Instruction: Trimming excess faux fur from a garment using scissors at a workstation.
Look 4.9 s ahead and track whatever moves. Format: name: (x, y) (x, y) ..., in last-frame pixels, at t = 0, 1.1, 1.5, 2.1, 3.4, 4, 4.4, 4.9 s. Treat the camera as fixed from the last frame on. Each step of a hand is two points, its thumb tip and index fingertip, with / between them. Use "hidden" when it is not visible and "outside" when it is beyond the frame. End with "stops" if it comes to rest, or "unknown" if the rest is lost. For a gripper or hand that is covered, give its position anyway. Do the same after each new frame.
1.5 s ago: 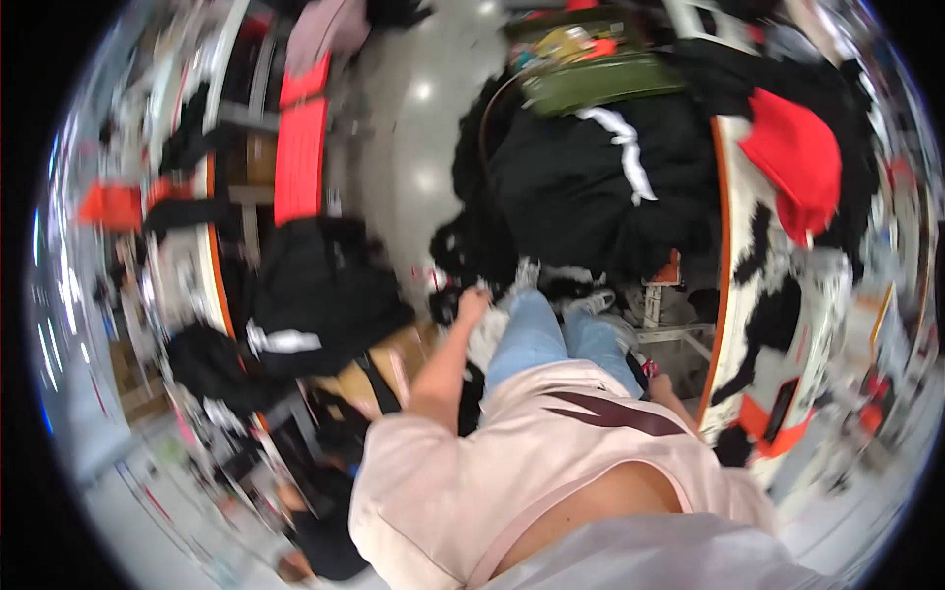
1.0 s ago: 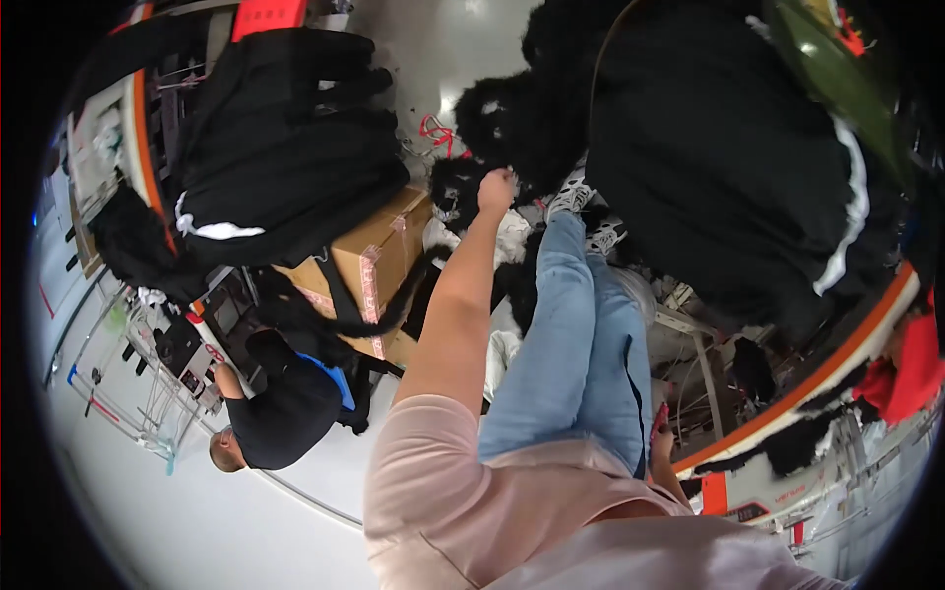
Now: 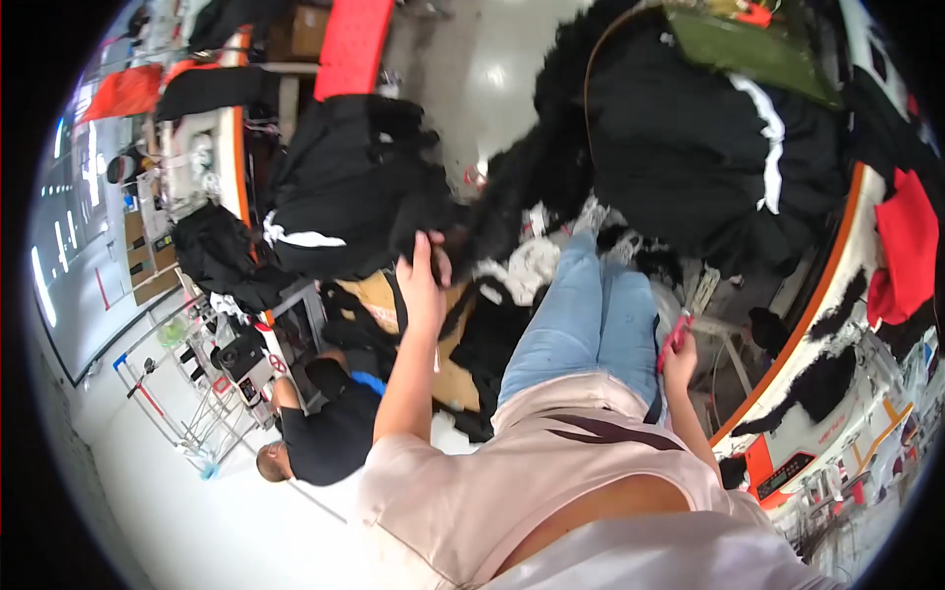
red-handled scissors: (678, 333) (725, 403) (660, 425) (704, 451) (748, 487) (733, 550) (725, 522) (735, 517)
long black faux fur strip: (487, 214) (667, 208) (756, 291) (725, 395) (769, 439) (774, 494) (792, 497) (793, 488)
left hand: (418, 232)/(433, 236) outside unknown
right hand: (668, 339)/(675, 336) (671, 412)/(685, 404) (649, 419)/(650, 428) (725, 431)/(718, 428) (760, 480)/(757, 472) (755, 530)/(747, 529) (715, 520)/(717, 519) (732, 518)/(724, 510)

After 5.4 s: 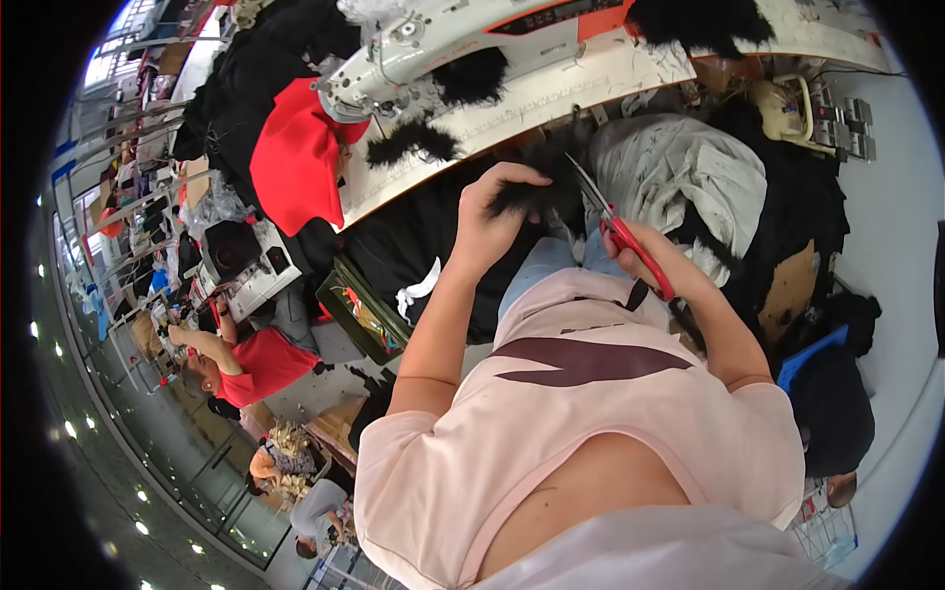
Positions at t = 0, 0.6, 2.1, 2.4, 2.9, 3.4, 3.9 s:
red-handled scissors: (616, 226) (611, 223) (627, 94) (622, 96) (629, 91) (640, 80) (536, 141)
long black faux fur strip: (539, 189) (554, 177) (537, 132) (525, 133) (527, 135) (521, 116) (512, 97)
left hand: (526, 195)/(537, 181) (543, 191)/(552, 180) (493, 154)/(488, 151) (485, 156)/(480, 152) (480, 155)/(478, 152) (475, 139)/(470, 134) (490, 111)/(485, 110)
right hand: (612, 259)/(616, 255) (603, 228)/(617, 252) (605, 104)/(618, 100) (607, 101)/(617, 94) (612, 97)/(622, 95) (615, 78)/(627, 82) (528, 158)/(548, 164)

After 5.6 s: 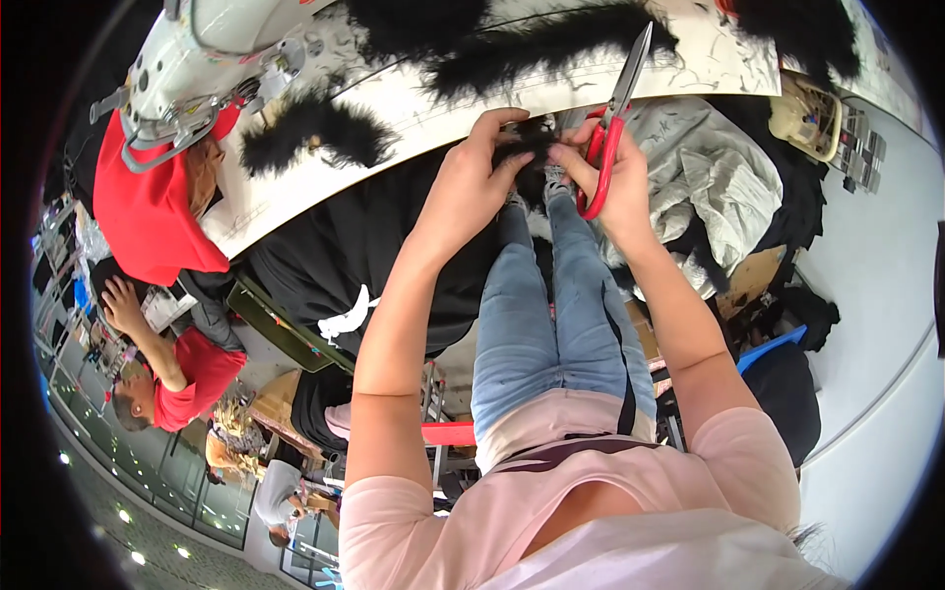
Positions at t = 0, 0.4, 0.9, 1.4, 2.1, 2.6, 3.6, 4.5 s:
red-handled scissors: (611, 124) (693, 101) (677, 83) (690, 80) (686, 82) (683, 80) (535, 126) (537, 127)
long black faux fur strip: (529, 145) (534, 118) (524, 108) (514, 113) (509, 107) (507, 107) (488, 60) (485, 62)
left hand: (527, 158)/(521, 118) (446, 151)/(440, 148) (430, 154)/(420, 146) (424, 153)/(420, 146) (411, 143)/(405, 137) (408, 146)/(402, 140) (462, 60)/(439, 52) (453, 62)/(442, 60)
right hand: (554, 153)/(573, 137) (647, 100)/(657, 98) (648, 85)/(660, 82) (658, 82)/(666, 79) (656, 83)/(665, 79) (656, 83)/(664, 79) (517, 152)/(543, 160) (515, 151)/(551, 164)

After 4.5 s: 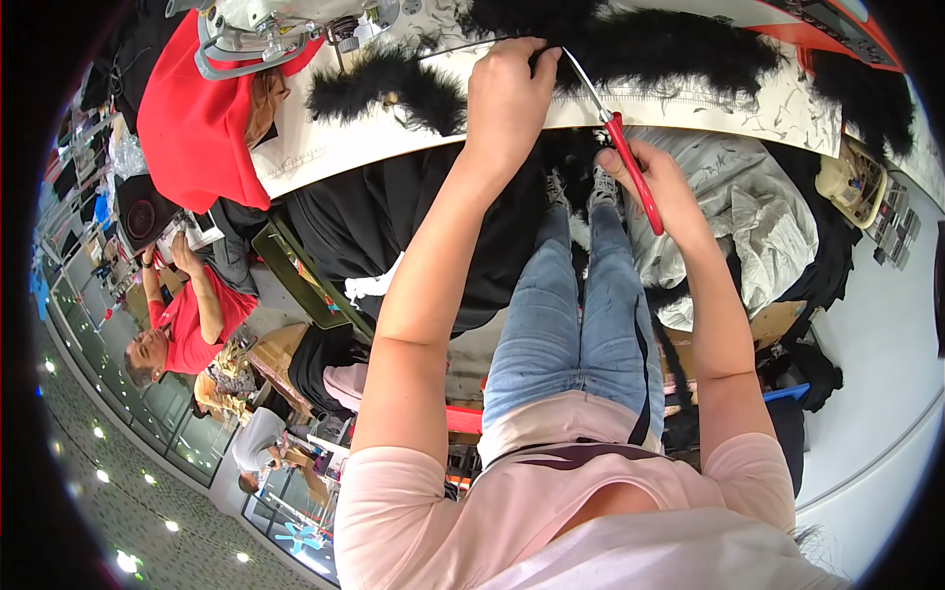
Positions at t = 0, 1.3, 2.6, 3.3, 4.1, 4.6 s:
red-handled scissors: (617, 136) (697, 151) (746, 127) (761, 128) (848, 158) (632, 132)
long black faux fur strip: (583, 62) (625, 147) (613, 134) (593, 118) (638, 70) (604, 53)
left hand: (554, 54)/(541, 49) (616, 148)/(624, 114) (522, 172)/(513, 163) (498, 126)/(493, 117) (542, 74)/(522, 61) (582, 49)/(553, 36)
right hand: (594, 154)/(621, 174) (643, 156)/(663, 154) (718, 119)/(729, 118) (729, 122)/(737, 122) (822, 116)/(825, 129) (612, 149)/(623, 155)

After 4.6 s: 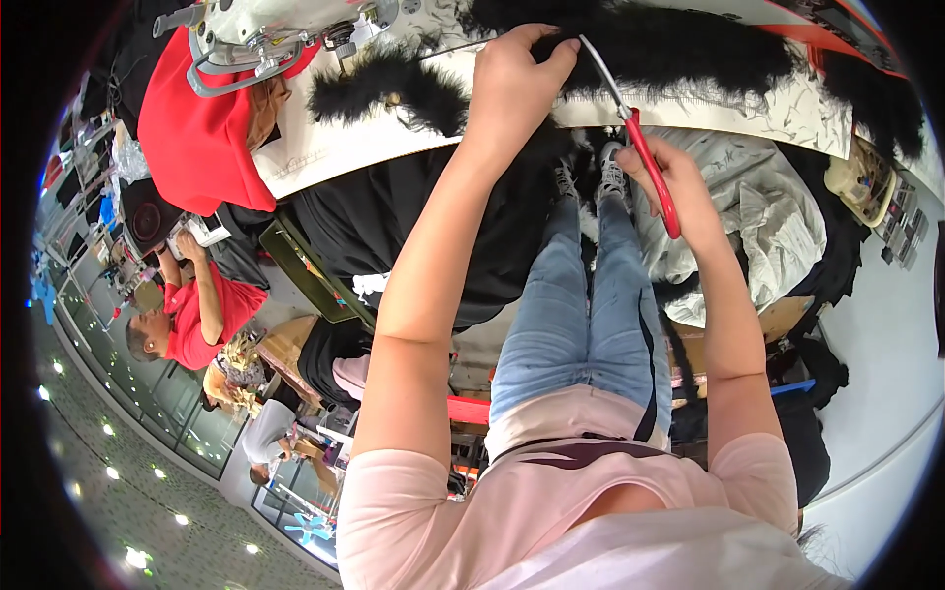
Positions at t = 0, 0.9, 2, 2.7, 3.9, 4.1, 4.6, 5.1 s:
red-handled scissors: (635, 131) (632, 131) (612, 126) (687, 139) (762, 138) (757, 134) (760, 129) (760, 123)
long black faux fur strip: (605, 52) (592, 54) (518, 82) (596, 157) (609, 130) (612, 124) (604, 119) (590, 108)
left hand: (583, 48)/(553, 34) (571, 45)/(548, 34) (533, 74)/(525, 67) (593, 168)/(584, 150) (499, 159)/(485, 149) (502, 155)/(487, 146) (510, 142)/(501, 130) (491, 125)/(478, 114)
right hand: (614, 150)/(626, 155) (611, 152)/(631, 170) (592, 145)/(623, 163) (626, 156)/(643, 144) (726, 132)/(739, 132) (722, 126)/(737, 126) (737, 118)/(749, 115) (733, 114)/(745, 110)

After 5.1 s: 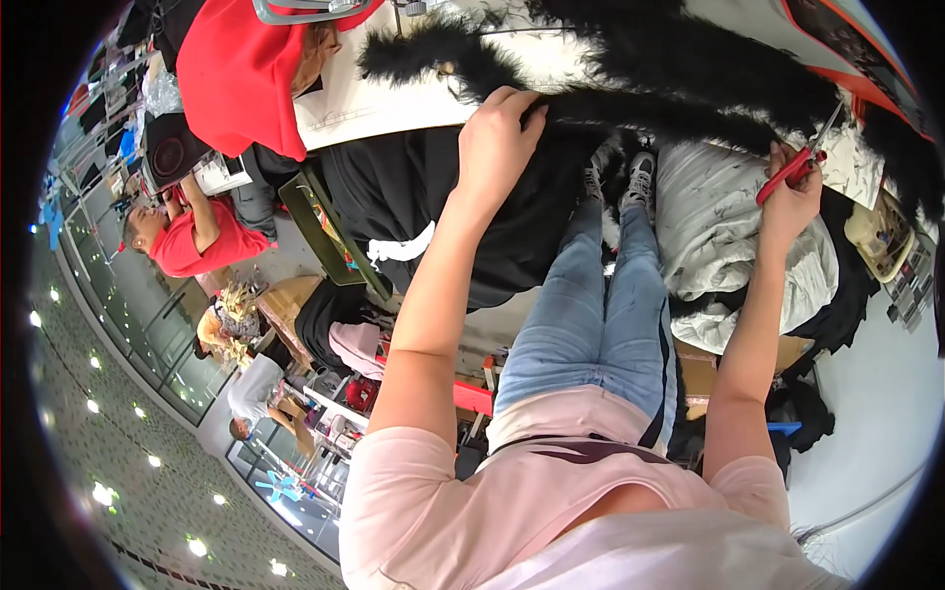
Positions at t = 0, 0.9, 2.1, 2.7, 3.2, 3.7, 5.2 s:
red-handled scissors: (799, 161) (688, 133) (682, 138) (687, 134) (680, 128) (684, 133) (668, 130)
long black faux fur strip: (642, 114) (669, 60) (648, 61) (634, 59) (618, 55) (612, 55) (591, 45)
left hand: (544, 110)/(533, 98) (649, 49)/(619, 31) (646, 46)/(643, 29) (617, 46)/(627, 31) (619, 41)/(607, 37) (624, 49)/(604, 28) (610, 47)/(601, 42)
right hand: (776, 146)/(787, 146) (672, 162)/(687, 166) (662, 147)/(668, 171) (664, 144)/(677, 163) (659, 131)/(669, 163) (660, 142)/(682, 176) (651, 152)/(690, 162)

